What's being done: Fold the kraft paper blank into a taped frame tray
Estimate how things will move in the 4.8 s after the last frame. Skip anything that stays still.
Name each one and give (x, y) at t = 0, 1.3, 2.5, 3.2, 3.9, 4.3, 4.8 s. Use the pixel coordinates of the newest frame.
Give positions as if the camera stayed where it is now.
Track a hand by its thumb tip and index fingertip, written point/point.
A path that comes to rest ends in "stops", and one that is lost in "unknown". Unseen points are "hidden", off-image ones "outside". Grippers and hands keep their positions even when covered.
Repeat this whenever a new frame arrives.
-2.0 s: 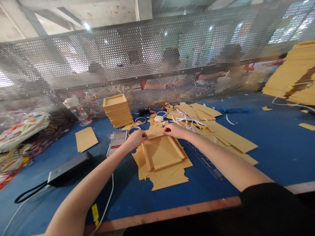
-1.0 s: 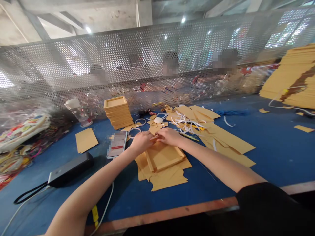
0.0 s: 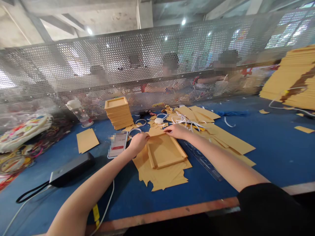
kraft paper frame tray: (165, 151) (173, 155) stops
left hand: (148, 138)/(151, 139) (155, 139)/(156, 141) stops
right hand: (167, 133)/(163, 134) (156, 139)/(156, 140) (155, 137)/(155, 139) (155, 138)/(154, 140) (155, 139)/(155, 142) (156, 139)/(155, 142) unknown

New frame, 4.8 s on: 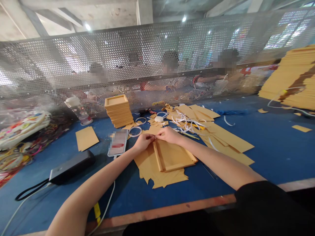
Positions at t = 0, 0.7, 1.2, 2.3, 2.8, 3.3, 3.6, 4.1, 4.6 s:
kraft paper frame tray: (173, 155) (172, 155) (170, 152) (170, 152) (172, 148) (171, 149) (173, 154) stops

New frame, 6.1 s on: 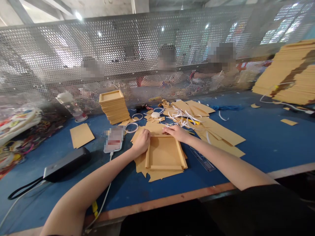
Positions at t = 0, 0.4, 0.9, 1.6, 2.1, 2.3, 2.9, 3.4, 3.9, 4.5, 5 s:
kraft paper frame tray: (165, 152) (166, 153) (166, 147) (164, 148) (163, 149) (163, 149) (160, 149) stops
left hand: (149, 134)/(150, 138) (149, 135)/(150, 137) (149, 140)/(152, 132) (154, 136)/(156, 135) (153, 137)/(155, 136) (154, 137)/(155, 137) (150, 137)/(152, 137) (151, 137)/(152, 138) stops
right hand: (162, 131)/(163, 136) (162, 136)/(164, 138) (165, 133)/(164, 133) (164, 137)/(161, 134) (166, 137)/(163, 136) (164, 137)/(161, 136) (165, 135)/(162, 136) (162, 135)/(160, 136) (163, 136)/(160, 136) (180, 131)/(185, 134) (187, 133)/(190, 133)

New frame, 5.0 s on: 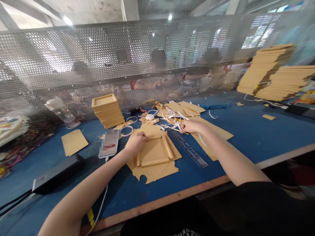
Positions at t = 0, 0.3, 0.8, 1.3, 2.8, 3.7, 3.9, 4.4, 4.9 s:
slim pale yellow stick tool: hidden hidden hidden (189, 119) (170, 136) (164, 136) (160, 136) (157, 137) (172, 134)
right hand: (181, 134)/(184, 133) (174, 129)/(174, 126) (176, 128)/(173, 126) (187, 115)/(186, 116) (181, 136)/(177, 137) (172, 136)/(173, 135) (168, 136)/(169, 136) (164, 137)/(167, 136) (179, 133)/(183, 130)

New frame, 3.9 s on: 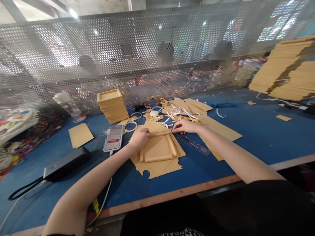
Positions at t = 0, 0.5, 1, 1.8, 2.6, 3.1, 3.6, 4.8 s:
kraft paper frame tray: (158, 147) (158, 147) (158, 147) (162, 141) (162, 141) (163, 140) (163, 140) (154, 148)
slim pale yellow stick tool: (164, 133) (160, 134) (176, 131) (166, 138) (151, 156) (151, 157) (149, 162) (174, 128)
left hand: (150, 136)/(152, 138) (150, 136)/(152, 138) (150, 136)/(150, 138) (148, 140)/(151, 132) (149, 141)/(154, 136) (149, 141)/(154, 136) (150, 140)/(154, 136) (147, 138)/(150, 139)
right hand: (171, 133)/(173, 133) (168, 134)/(171, 132) (183, 130)/(188, 127) (179, 138)/(172, 137) (172, 166)/(159, 158) (172, 165)/(164, 163) (166, 176)/(160, 175) (179, 132)/(180, 133)

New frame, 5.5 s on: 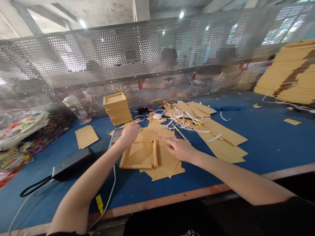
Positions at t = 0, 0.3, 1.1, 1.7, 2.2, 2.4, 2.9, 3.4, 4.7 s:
kraft paper frame tray: (140, 155) (144, 155) (176, 156) stops
thin white tape roll: (135, 128) (134, 128) (156, 133) (160, 129) (158, 131) (156, 132) (152, 134) (153, 137) (144, 130)
left hand: (134, 131)/(138, 130) (130, 133)/(133, 133) (152, 129)/(154, 132) (163, 138)/(164, 136) (162, 140)/(164, 138) (162, 139)/(163, 138) (157, 135)/(153, 138) (155, 140)/(155, 144) (147, 136)/(152, 134)
right hand: (166, 146)/(159, 139) (160, 159)/(158, 159) (168, 132)/(163, 129) (165, 136)/(163, 126) (165, 137)/(165, 130) (165, 136)/(162, 132) (177, 133)/(178, 135) (183, 137)/(184, 139) (179, 141)/(176, 125)

